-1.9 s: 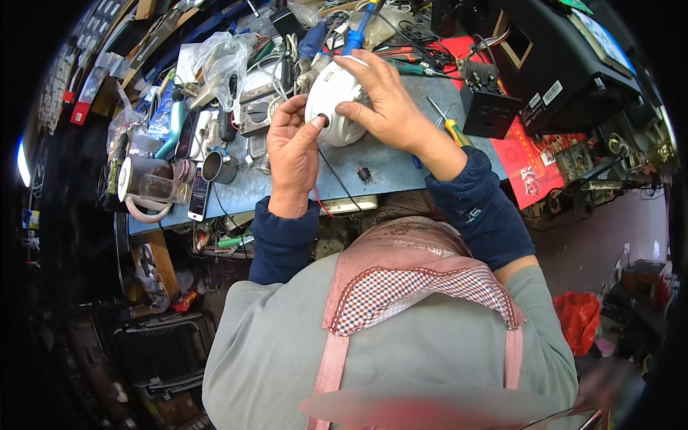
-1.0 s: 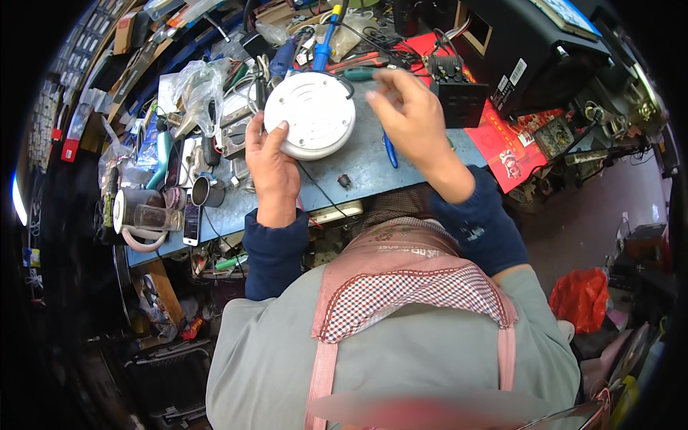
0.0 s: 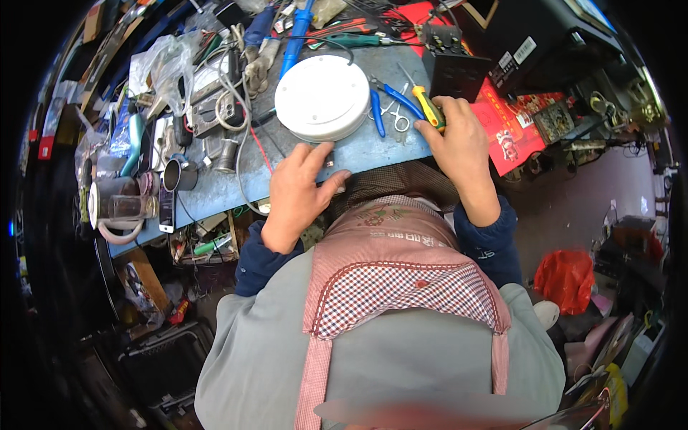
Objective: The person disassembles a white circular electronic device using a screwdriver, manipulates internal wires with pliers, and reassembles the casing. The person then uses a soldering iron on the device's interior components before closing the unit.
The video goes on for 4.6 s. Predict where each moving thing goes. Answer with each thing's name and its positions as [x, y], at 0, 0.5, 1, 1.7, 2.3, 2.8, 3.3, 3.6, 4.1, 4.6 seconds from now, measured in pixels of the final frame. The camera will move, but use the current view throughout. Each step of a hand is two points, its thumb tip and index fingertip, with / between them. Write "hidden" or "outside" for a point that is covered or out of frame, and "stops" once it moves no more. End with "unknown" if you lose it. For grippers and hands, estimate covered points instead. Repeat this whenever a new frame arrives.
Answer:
white round electronic device: [323, 98] [323, 98] [323, 98] [325, 104] [322, 105] [325, 99] [298, 130] [293, 120] [303, 119] [333, 97]
green-handled screwdriver: [353, 41] [353, 41] [353, 41] outside [328, 72] [287, 94] [302, 91] [309, 90] [310, 87] [306, 64]
small black component: [328, 163] [252, 82] hidden hidden hidden hidden hidden hidden hidden hidden
left hand: [341, 170]/[329, 153] [274, 75]/[264, 63] [302, 54]/[302, 48] [306, 75]/[301, 66] [334, 70]/[324, 71] [331, 63]/[325, 63] [306, 74]/[313, 62] [300, 70]/[305, 59] [308, 69]/[310, 52] [327, 65]/[313, 52]
right hand: [421, 123]/[436, 105] [414, 118]/[424, 99] [393, 85]/[391, 69] [365, 2]/outside [348, 116]/[340, 57] [343, 123]/[306, 85] [313, 112]/[271, 74] [287, 124]/[246, 85] [297, 117]/[249, 82] [332, 81]/[280, 34]

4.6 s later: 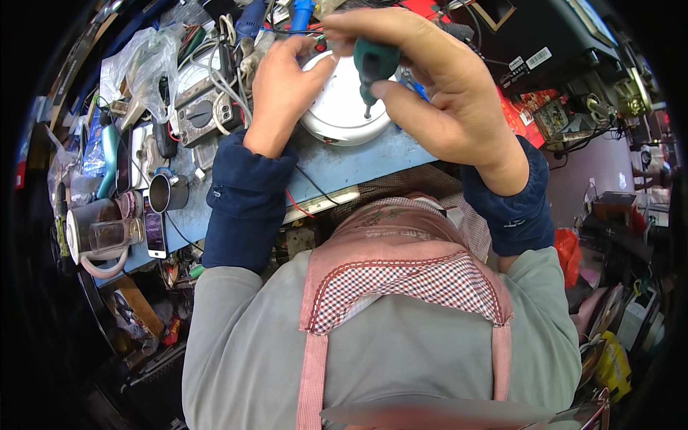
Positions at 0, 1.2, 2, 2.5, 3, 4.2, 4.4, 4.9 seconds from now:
green-handled screwdriver: [374, 64] [368, 56] [388, 52] [409, 68] [379, 45] [354, 27] [324, 23] [287, 35]
left hand: [332, 61]/[313, 46] [373, 126]/[378, 97] [319, 66]/[312, 54] [322, 62]/[312, 55] [321, 61]/[309, 60] [280, 82]/[280, 71] [267, 56]/[264, 49] [276, 67]/outside
right hand: [374, 84]/[327, 22] [364, 99]/[350, 6] [358, 113]/[349, 51] [360, 122]/[350, 70] [354, 114]/[343, 44] [316, 83]/[314, 43] [308, 88]/[304, 49] [301, 90]/[296, 66]

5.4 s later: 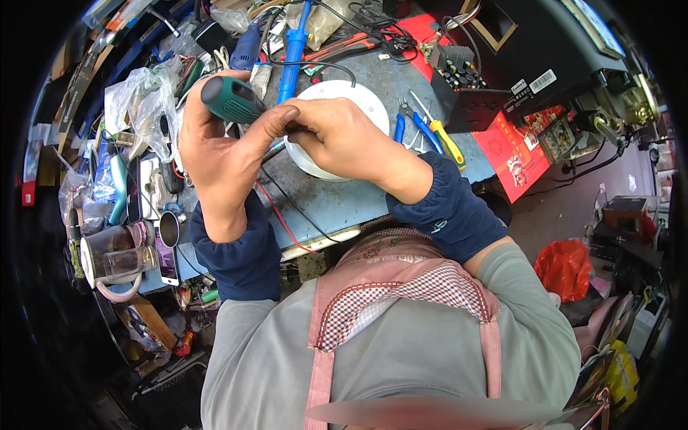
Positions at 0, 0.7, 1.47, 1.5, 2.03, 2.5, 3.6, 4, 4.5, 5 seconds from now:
green-handled screwdriver: [239, 104] [265, 116] [271, 89] [276, 89] [285, 86] [291, 80] [308, 80] [300, 74] [298, 72] [338, 22]
left hand: [290, 113]/[246, 75] [299, 142]/[272, 60] [288, 120]/[251, 66] [286, 127]/[250, 45] [309, 132]/[267, 60] [293, 120]/[270, 79] [279, 72]/[294, 75] [254, 62]/[287, 74] [260, 63]/[289, 73] [279, 104]/[295, 81]
right hand: [294, 135]/[281, 121] [291, 142]/[280, 118] [292, 140]/[270, 91] [294, 140]/[273, 88] [300, 132]/[274, 96] [288, 144]/[289, 117] [291, 146]/[269, 119] [282, 147]/[262, 111] [290, 141]/[267, 101] [306, 83]/[303, 26]

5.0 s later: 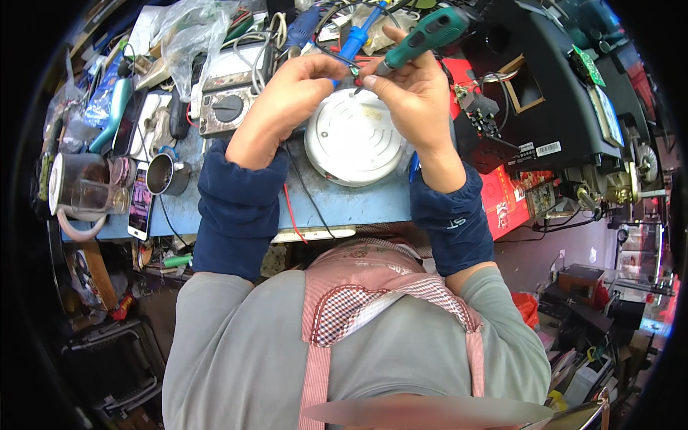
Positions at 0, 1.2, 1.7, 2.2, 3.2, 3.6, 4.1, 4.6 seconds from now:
green-handled screwdriver: [417, 42] [356, 23] [338, 21] [329, 17] [325, 22] [320, 20] [324, 26] [337, 24]
left hand: [325, 89]/[344, 74] [384, 21]/outside [389, 27]/[345, 15] [371, 24]/[337, 10] [362, 35]/[341, 23] [353, 38]/[334, 16] [366, 48]/[350, 29] [377, 42]/[361, 10]
right hand: [365, 80]/[384, 31] [340, 83]/[349, 47] [334, 84]/[340, 48] [335, 88]/[339, 54] [334, 91]/[334, 74] [335, 93]/[336, 81] [335, 97]/[335, 79] [334, 96]/[342, 75]

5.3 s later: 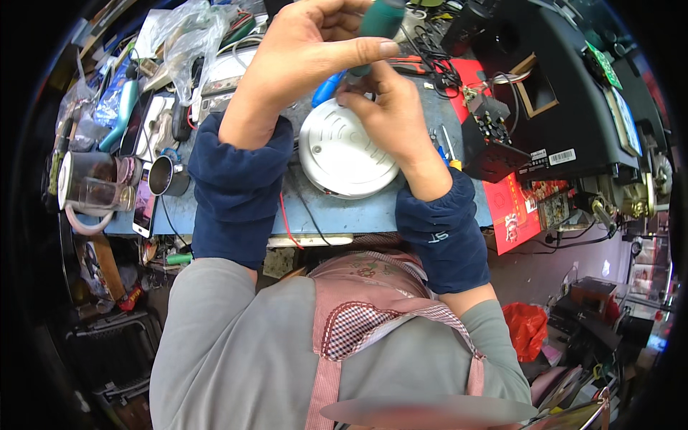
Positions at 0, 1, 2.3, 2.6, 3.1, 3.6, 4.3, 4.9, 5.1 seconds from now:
green-handled screwdriver: [376, 30] [439, 32] [374, 53] [376, 49] [366, 51] [378, 48] [386, 53] [393, 58] [394, 58]
left hand: [387, 48]/[382, 16] [349, 89]/[357, 67] [382, 112]/[374, 105] [378, 109]/[374, 109] [362, 110]/[362, 104] [378, 107]/[377, 91] [384, 103]/[385, 94] [388, 110]/[389, 103] [377, 115]/[377, 111]
right hand: [339, 96]/[348, 74] [388, 74]/[404, 40] [384, 87]/[400, 21] [382, 80]/[396, 16] [381, 78]/[387, 9] [380, 75]/[400, 3] [367, 79]/[382, 6] [382, 79]/[409, 5] [395, 69]/[436, 3]

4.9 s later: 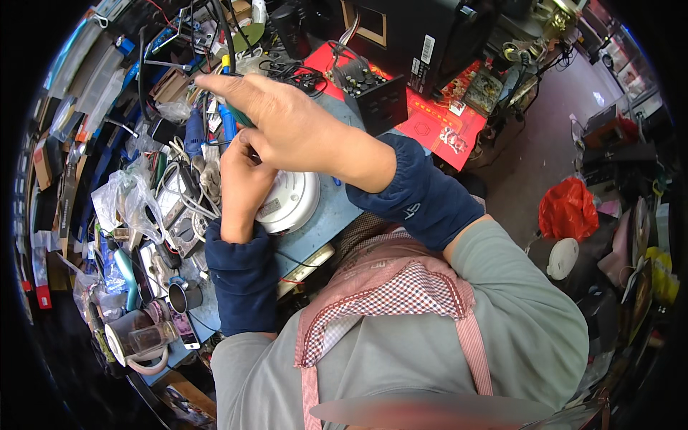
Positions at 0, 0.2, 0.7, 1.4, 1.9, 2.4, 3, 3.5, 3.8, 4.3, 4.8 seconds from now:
green-handled screwdriver: [241, 116] [242, 116] [246, 114] [256, 107] [277, 90] [274, 94] [279, 88] [242, 96] [230, 114] [231, 111] [231, 119]
left hand: [277, 145]/[275, 140] [278, 153]/[276, 151] [273, 147]/[272, 146] [275, 155]/[258, 131] [264, 163]/[258, 153] [266, 164]/[258, 154] [265, 165]/[258, 152] [233, 174]/[228, 167] [232, 182]/[229, 174] [243, 178]/[240, 178] [244, 178]/[239, 179]
right hand: [242, 138]/[205, 88] [239, 127]/[204, 80] [239, 140]/[215, 74] [261, 138]/[246, 82] [283, 150]/[259, 103] [285, 151]/[259, 111] [281, 142]/[259, 99] [238, 147]/[221, 112] [242, 161]/[223, 135] [243, 161]/[224, 132] [245, 161]/[216, 136]

